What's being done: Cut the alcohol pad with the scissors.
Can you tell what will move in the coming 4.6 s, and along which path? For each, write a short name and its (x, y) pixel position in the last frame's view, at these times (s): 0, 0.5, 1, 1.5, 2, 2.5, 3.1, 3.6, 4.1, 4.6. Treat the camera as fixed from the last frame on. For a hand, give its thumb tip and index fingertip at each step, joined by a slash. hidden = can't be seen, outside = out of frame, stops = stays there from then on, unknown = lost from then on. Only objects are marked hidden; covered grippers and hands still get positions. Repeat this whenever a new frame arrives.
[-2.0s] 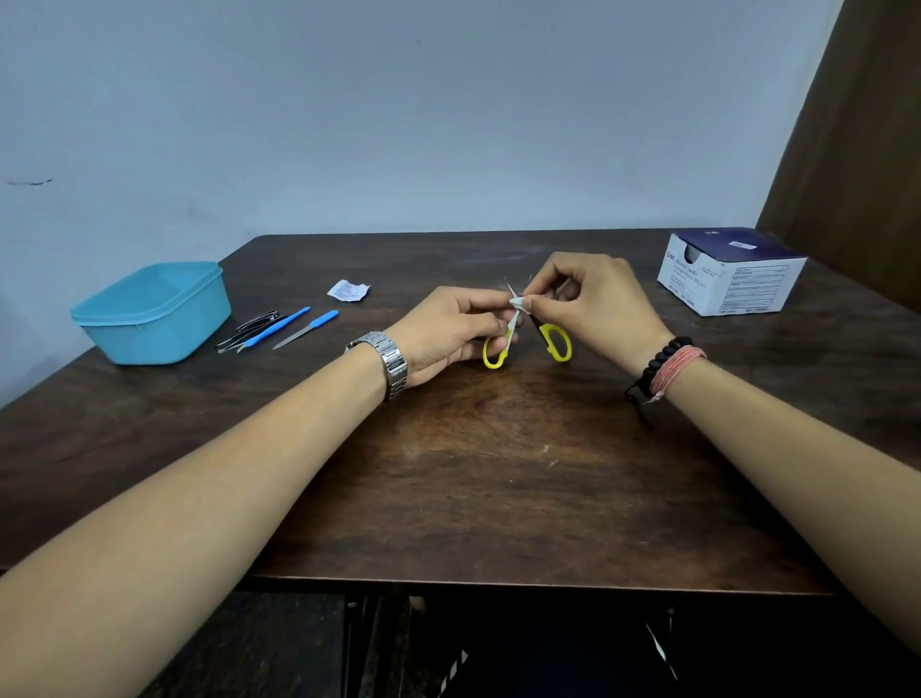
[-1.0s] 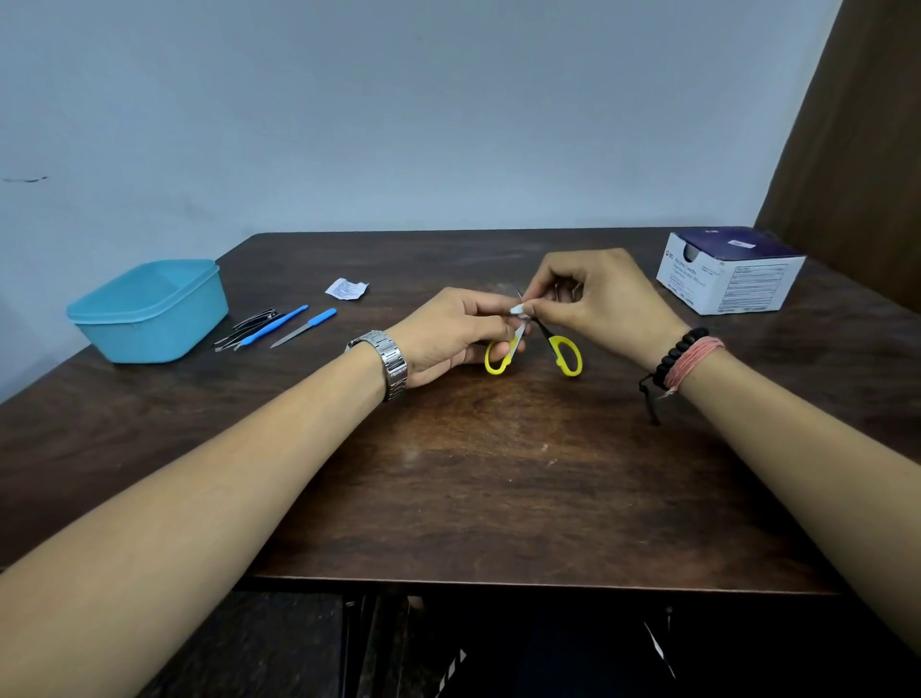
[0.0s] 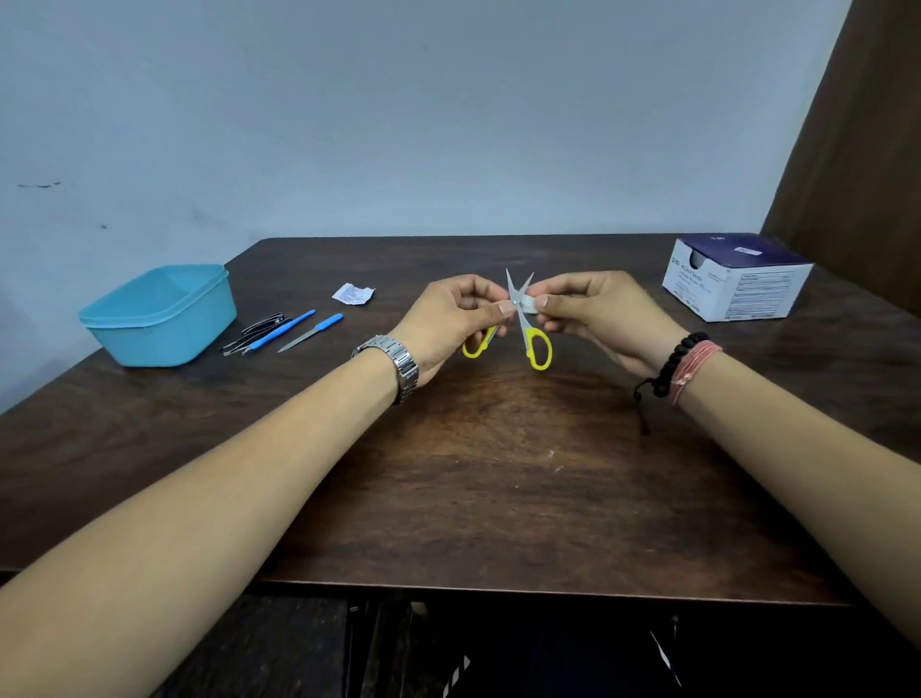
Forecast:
yellow-handled scissors: (518, 315) (519, 318) (520, 319) (520, 320) (520, 319) (524, 324) (536, 331) (534, 330) (520, 321) (506, 322)
white alcohol pad: (527, 304) (525, 310) (524, 302) (526, 297) (536, 280) (528, 295) (530, 288) (532, 300) (548, 277) (513, 328)
left hand: (511, 310)/(506, 304) (512, 310)/(506, 305) (513, 312)/(506, 308) (514, 313)/(506, 309) (515, 311)/(506, 309) (517, 313)/(505, 303) (529, 324)/(512, 312) (524, 319)/(507, 307) (512, 314)/(517, 303) (507, 307)/(506, 319)
right hand: (535, 305)/(528, 300) (531, 313)/(522, 307) (532, 311)/(522, 303) (534, 308)/(527, 299) (545, 290)/(536, 276) (540, 302)/(526, 289) (539, 297)/(533, 285) (543, 312)/(533, 302) (558, 282)/(548, 271) (520, 321)/(516, 321)

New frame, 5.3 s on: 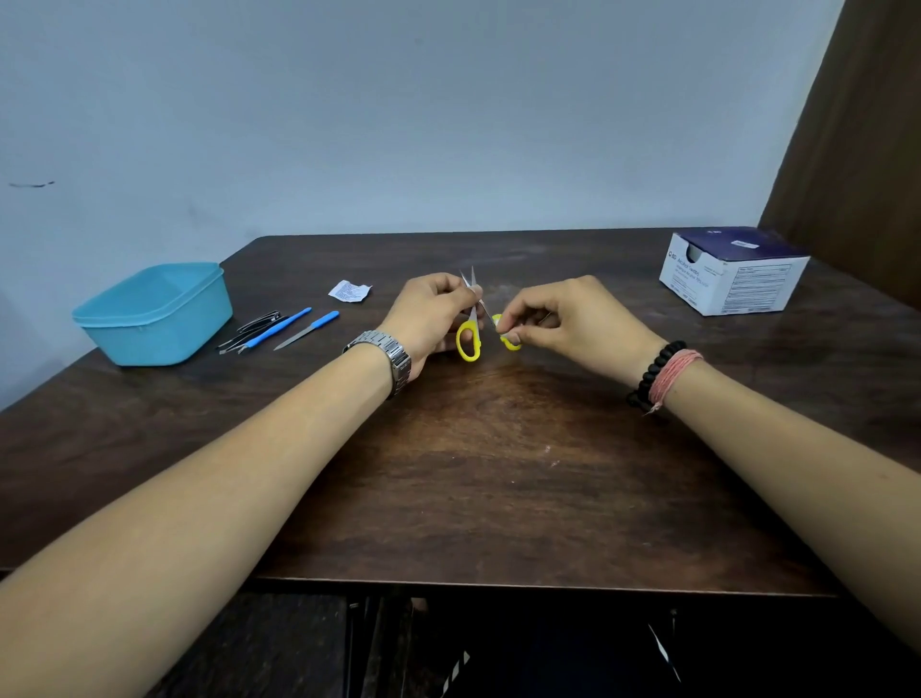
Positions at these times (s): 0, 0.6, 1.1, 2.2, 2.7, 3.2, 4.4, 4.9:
yellow-handled scissors: (478, 312) (491, 304) (476, 305) (494, 323) (489, 315) (500, 318) (492, 318) (478, 305)
white alcohol pad: (504, 335) (520, 317) (512, 315) (504, 325) (502, 315) (517, 312) (500, 318) (498, 323)
left hand: (479, 288)/(474, 299) (490, 273)/(484, 282) (476, 269)/(475, 280) (493, 304)/(488, 297) (491, 304)/(484, 285) (498, 310)/(495, 290) (493, 309)/(492, 291) (472, 292)/(469, 278)
right hand: (510, 336)/(503, 332) (530, 310)/(523, 307) (526, 307)/(513, 304) (507, 326)/(502, 320) (511, 318)/(499, 308) (525, 319)/(514, 303) (508, 324)/(509, 322) (504, 335)/(506, 329)

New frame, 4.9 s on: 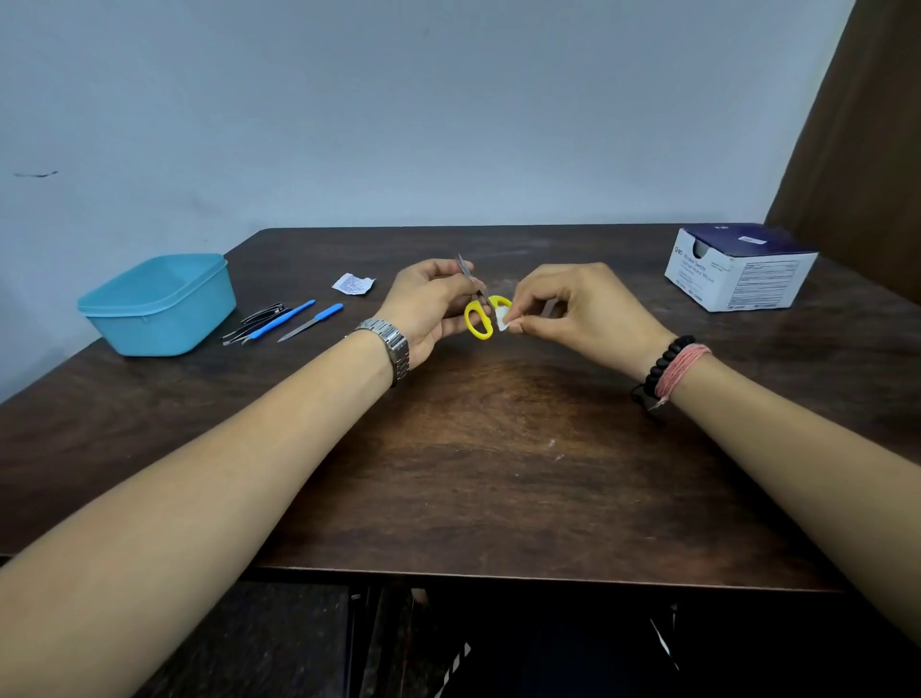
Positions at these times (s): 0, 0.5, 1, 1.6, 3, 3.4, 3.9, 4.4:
yellow-handled scissors: (482, 298) (499, 306) (496, 305) (514, 315) (518, 309) (504, 307) (506, 311) (514, 312)
white alcohol pad: (502, 317) (515, 304) (511, 305) (510, 301) (538, 287) (547, 272) (539, 288) (546, 286)
left hand: (476, 286)/(474, 271) (493, 296)/(494, 281) (492, 294)/(492, 277) (503, 292)/(501, 286) (513, 294)/(516, 286) (502, 284)/(514, 280) (507, 305)/(520, 279) (511, 310)/(524, 283)
right hand: (509, 329)/(511, 323) (520, 303)/(527, 303) (520, 313)/(524, 313) (515, 305)/(514, 304) (539, 276)/(545, 281) (548, 279)/(544, 272) (544, 273)/(531, 277) (547, 275)/(534, 272)

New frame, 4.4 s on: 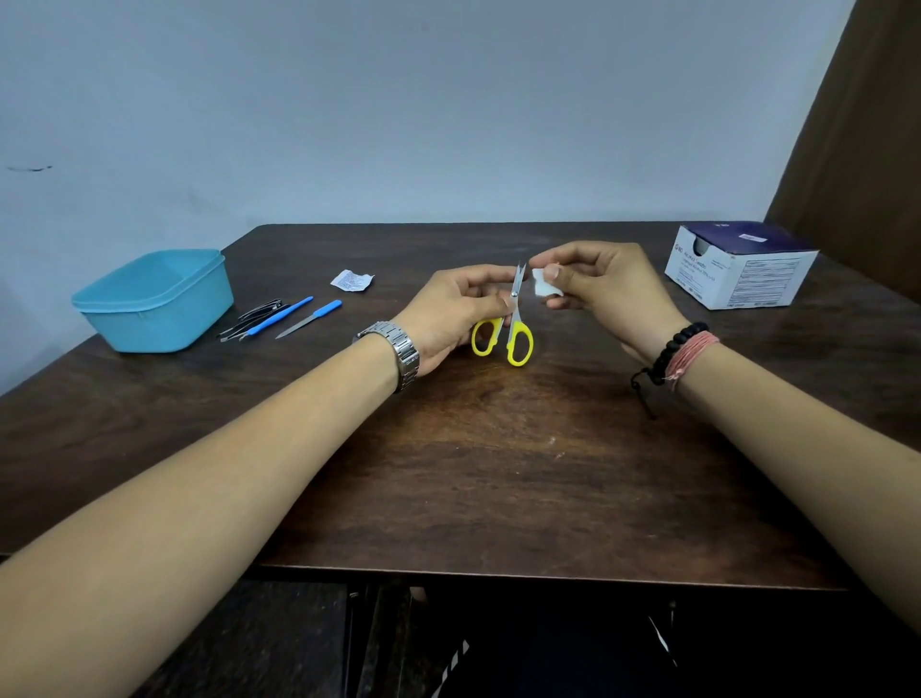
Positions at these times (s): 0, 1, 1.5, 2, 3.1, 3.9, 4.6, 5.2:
yellow-handled scissors: (514, 309) (525, 315) (519, 318) (529, 320) (518, 305) (523, 308) (507, 301) (515, 300)
white alcohol pad: (547, 284) (551, 278) (531, 291) (542, 286) (552, 273) (535, 283) (525, 297) (515, 302)
left hand: (511, 307)/(524, 280) (522, 318)/(527, 298) (518, 317)/(524, 295) (530, 319)/(518, 284) (516, 298)/(507, 283) (522, 300)/(505, 288) (508, 293)/(518, 285) (518, 294)/(525, 278)
right hand: (547, 272)/(535, 269) (552, 264)/(556, 262) (534, 280)/(534, 274) (545, 278)/(547, 269) (563, 273)/(561, 250) (545, 284)/(531, 253) (529, 297)/(531, 271) (513, 301)/(516, 306)

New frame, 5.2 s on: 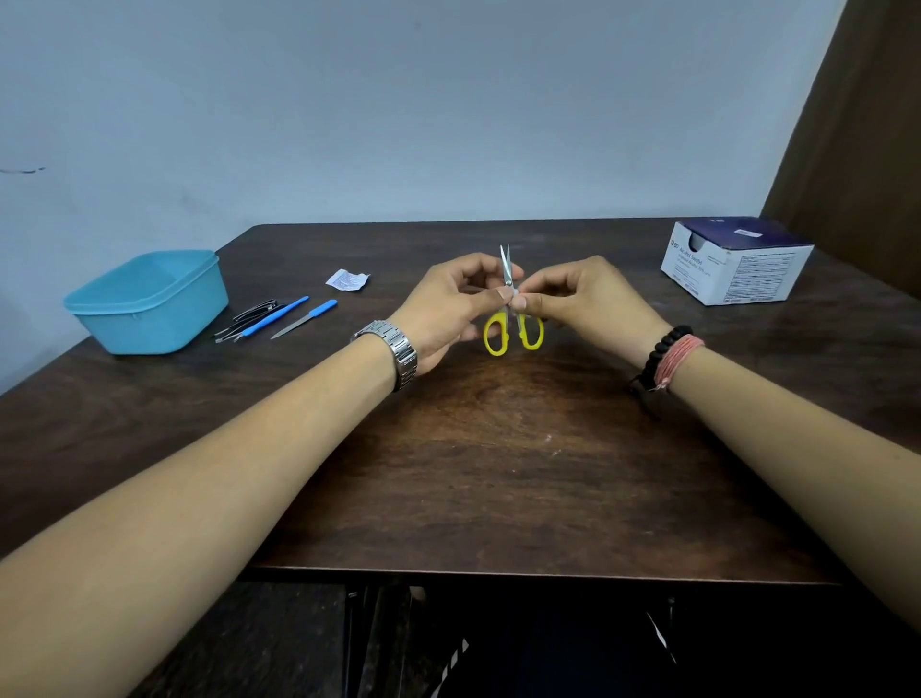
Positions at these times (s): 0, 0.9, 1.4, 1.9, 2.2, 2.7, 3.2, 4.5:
yellow-handled scissors: (511, 298) (514, 303) (502, 294) (492, 287) stops
white alcohol pad: (511, 301) (517, 311) (527, 298) (522, 303) (524, 299) (523, 291) (525, 289) (491, 311)
left hand: (514, 292)/(521, 276) (517, 294)/(528, 283) (502, 282)/(512, 276) (488, 272)/(499, 266) (481, 267)/(492, 258) (485, 269)/(492, 260) (477, 264)/(482, 257) (481, 266)/(482, 261)
right hand: (510, 299)/(512, 305) (508, 312)/(511, 316) (522, 298)/(521, 304) (519, 311)/(513, 304) (522, 302)/(526, 296) (523, 292)/(529, 289) (524, 287)/(537, 289) (502, 314)/(498, 309)

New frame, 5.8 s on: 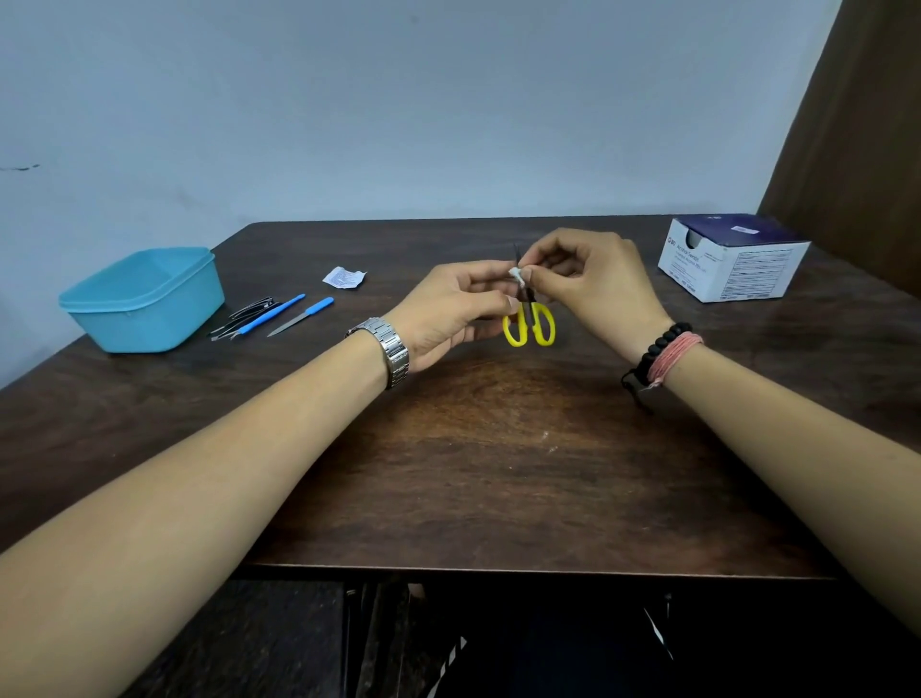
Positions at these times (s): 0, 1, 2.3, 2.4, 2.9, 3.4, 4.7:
yellow-handled scissors: (525, 299) (528, 307) (511, 294) (506, 290) (509, 289) (515, 293) (484, 299)
white alcohol pad: (518, 275) (541, 257) (535, 277) (524, 286) (515, 292) (514, 299) (501, 319)
left hand: (514, 308)/(523, 274) (512, 319)/(537, 294) (510, 293)/(512, 274) (506, 290)/(506, 274) (510, 288)/(505, 277) (515, 278)/(514, 281) (488, 274)/(481, 290)
right hand: (526, 268)/(527, 267) (548, 250)/(553, 252) (540, 278)/(532, 278) (529, 286)/(522, 284) (514, 296)/(512, 294) (512, 301)/(512, 307) (507, 324)/(506, 318)

